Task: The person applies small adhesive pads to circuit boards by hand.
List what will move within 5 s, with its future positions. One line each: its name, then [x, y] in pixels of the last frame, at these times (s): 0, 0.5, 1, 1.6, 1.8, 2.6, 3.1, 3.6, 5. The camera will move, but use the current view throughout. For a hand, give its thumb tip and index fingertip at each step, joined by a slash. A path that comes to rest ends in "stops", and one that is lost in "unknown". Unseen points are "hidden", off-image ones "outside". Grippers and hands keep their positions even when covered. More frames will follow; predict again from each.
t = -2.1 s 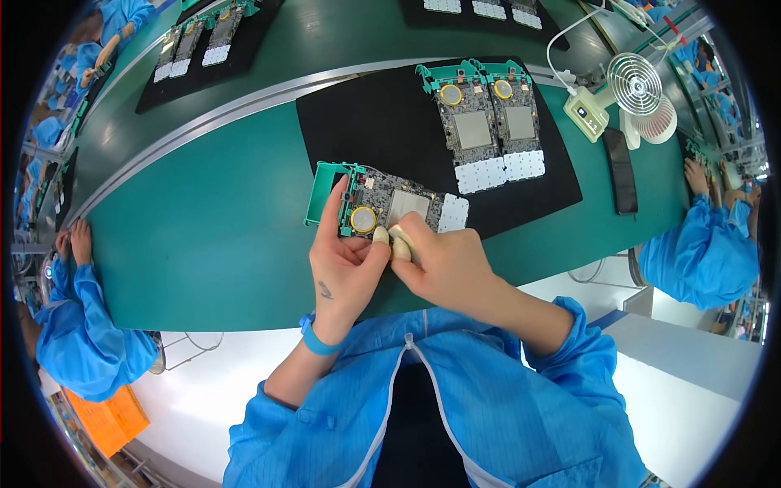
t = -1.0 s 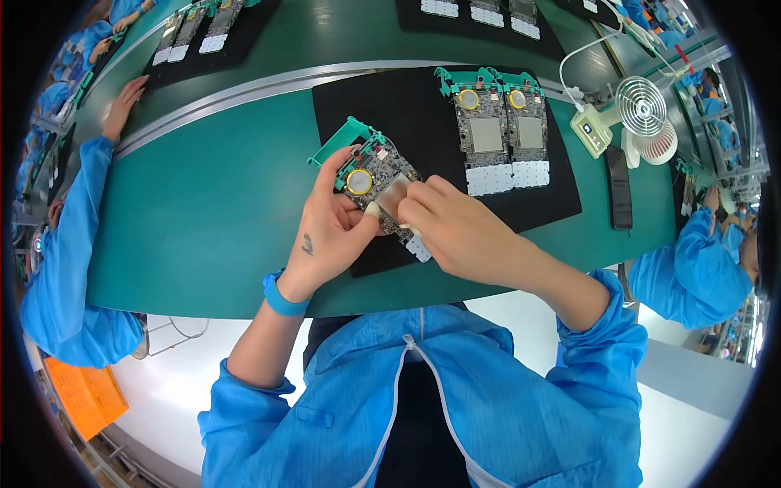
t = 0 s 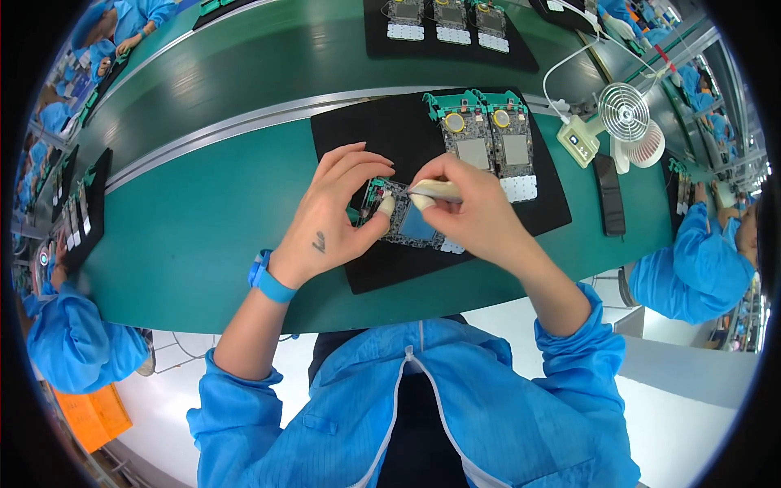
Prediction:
circuit board with green bracket: [409, 220] [400, 224] [396, 219] [393, 216] [391, 224] [338, 162] [171, 107] [135, 102] [135, 102]
circuit board with green bracket: [467, 144] [467, 144] [467, 144] [467, 144] [467, 144] [467, 144] [206, 97] [157, 87] [157, 87]
circuit board with green bracket: [512, 144] [512, 144] [512, 144] [512, 144] [512, 144] [512, 144] [237, 95] [178, 79] [178, 79]
black mat: [437, 177] [437, 177] [437, 177] [437, 177] [437, 177] [437, 177] [223, 108] [173, 90] [173, 90]
black mat: [449, 34] [449, 34] [449, 34] [449, 34] [449, 34] [449, 34] [449, 34] [449, 34] [452, 186]
small white plastic tool: [427, 189] [408, 191] [410, 195] [404, 195] [409, 197] [515, 166] [427, 167] [425, 176] [557, 163]
left hand: [378, 211]/[386, 175] [384, 199]/[388, 176] [385, 199]/[389, 179] [388, 199]/[390, 184] [381, 204]/[386, 189] [418, 276]/[432, 277] [234, 163]/[248, 152] [217, 91]/[223, 88] [346, 260]/[330, 224]
right hand: [427, 206]/[423, 183] [413, 205]/[410, 185] [404, 219]/[414, 194] [394, 216]/[409, 197] [402, 219]/[415, 201] [514, 170]/[520, 162] [431, 178]/[423, 168] [434, 182]/[429, 177] [552, 167]/[557, 162]

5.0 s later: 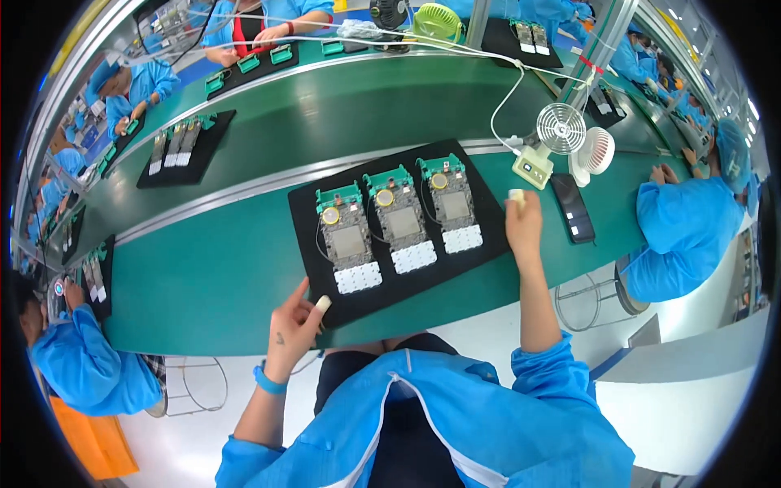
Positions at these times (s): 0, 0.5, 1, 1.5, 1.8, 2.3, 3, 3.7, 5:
circuit board with green bracket: [347, 238] [347, 238] [359, 250] [367, 251] [369, 254] [369, 256] [363, 257] [371, 261] [366, 267]
small white plastic tool: [514, 196] [393, 254] [402, 269] [395, 273] [416, 257] [388, 234] [363, 238] [369, 229] [368, 243]
left hand: [318, 307]/[304, 276] [367, 283]/[323, 236] [382, 284]/[374, 281] [382, 281]/[373, 282] [334, 262]/[324, 244] [343, 255]/[342, 228] [350, 266]/[339, 229] [351, 252]/[345, 229] [342, 271]/[338, 238]
right hand: [509, 201]/[514, 195] [398, 268]/[396, 244] [401, 283]/[406, 265] [395, 288]/[398, 270] [420, 265]/[416, 254] [389, 247]/[388, 232] [367, 254]/[359, 237] [365, 242]/[360, 231] [362, 259]/[356, 245]

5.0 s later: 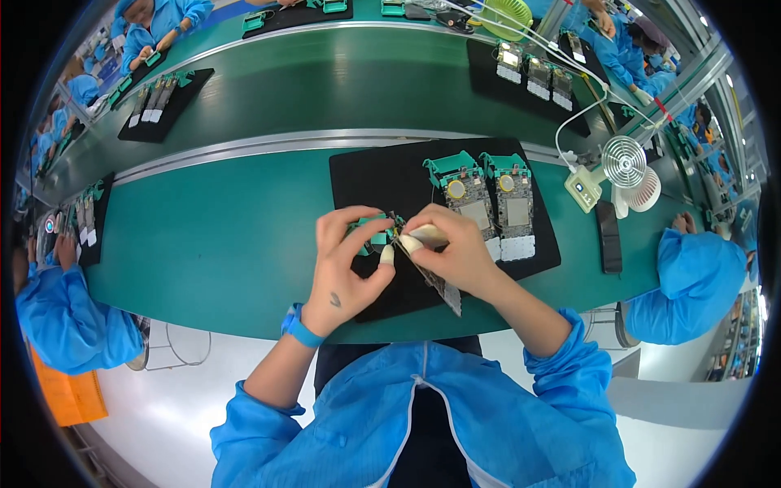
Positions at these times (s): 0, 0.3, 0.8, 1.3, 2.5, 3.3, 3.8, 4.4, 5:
circuit board with green bracket: [417, 260] [391, 272] [391, 271] [407, 254] [410, 257] [408, 255] [408, 256] [391, 250] [391, 246]
small white plastic tool: [422, 232] [399, 297] [393, 298] [400, 280] [395, 283] [421, 280] [411, 281] [420, 267] [456, 226]
left hand: [388, 258]/[393, 221] [369, 303]/[361, 262] [368, 297]/[362, 259] [379, 289]/[364, 249] [382, 289]/[366, 248] [394, 281]/[372, 232] [393, 284]/[368, 231] [385, 268]/[359, 218] [373, 269]/[356, 215]
right hand: [412, 248]/[408, 232] [401, 302]/[393, 288] [394, 310]/[391, 292] [394, 299]/[401, 279] [390, 296]/[397, 280] [422, 294]/[421, 275] [406, 297]/[414, 281] [424, 283]/[420, 264] [422, 286]/[414, 277]

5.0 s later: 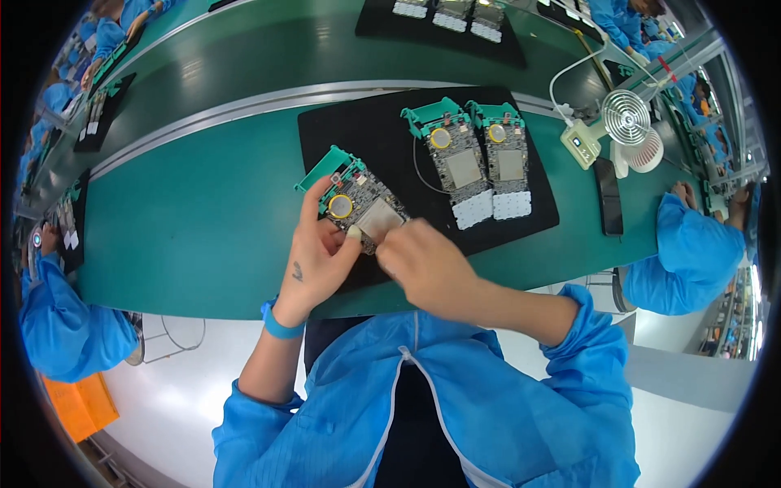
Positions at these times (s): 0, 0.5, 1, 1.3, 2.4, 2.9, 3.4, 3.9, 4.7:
circuit board with green bracket: [369, 211] [368, 194] [435, 161] [476, 142] stops
circuit board with green bracket: [458, 162] [454, 164] [437, 145] [400, 185] stops
small white plastic tool: [443, 184] [469, 153] [461, 130] [424, 168] [506, 217] [502, 215] stops
left hand: [352, 237]/[329, 178] [337, 207]/[315, 152] [415, 145]/[394, 110] [400, 222]/[391, 197] [505, 297]/[534, 257] outside outside outside outside
right hand: [407, 253]/[397, 243] [478, 157]/[479, 144] [464, 138]/[461, 127] [429, 174]/[430, 157] [500, 220]/[505, 211] [499, 216]/[504, 212] stops

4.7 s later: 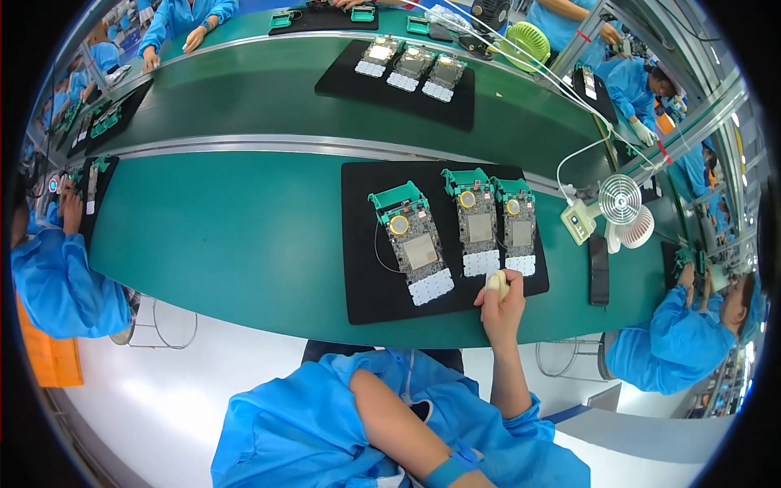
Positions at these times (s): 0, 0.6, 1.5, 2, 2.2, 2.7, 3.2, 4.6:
circuit board with green bracket: [414, 244] [408, 244] [419, 262] [421, 264] [420, 263] [415, 262] [401, 251] [397, 274]
small white plastic tool: [493, 281] [461, 267] [419, 228] [414, 225] [415, 222] [426, 251] hidden [398, 300]
left hand: outside [363, 229]/[387, 202] [393, 258]/[394, 223] [392, 247]/[394, 222] [394, 243]/[394, 221] [387, 244]/[395, 222] [380, 247]/[396, 220] [373, 297]/[367, 261]
right hand: [490, 284]/[495, 276] [461, 275]/[464, 265] [416, 246]/[411, 229] [412, 238]/[407, 224] [411, 237]/[407, 223] [419, 268]/[409, 248] [416, 271]/[410, 261] [397, 310]/[396, 296]

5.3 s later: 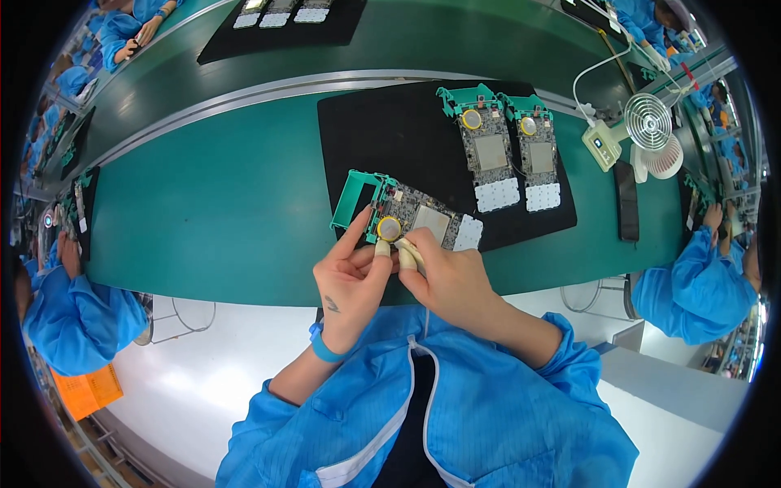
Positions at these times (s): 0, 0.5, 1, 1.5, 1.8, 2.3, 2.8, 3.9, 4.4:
left hand: [384, 252]/[366, 209] [382, 256]/[365, 211] [383, 257]/[365, 211] [384, 254]/[366, 209] [384, 254]/[365, 207] [382, 257]/[365, 209] [383, 256]/[365, 210] [382, 252]/[366, 207] [389, 239]/[366, 189]
right hand: [400, 269]/[407, 245] [396, 266]/[405, 246] [394, 267]/[406, 247] [412, 269]/[412, 241] [409, 276]/[411, 243] [396, 268]/[405, 246] [393, 264]/[405, 248] [409, 263]/[409, 238] [431, 259]/[425, 238]

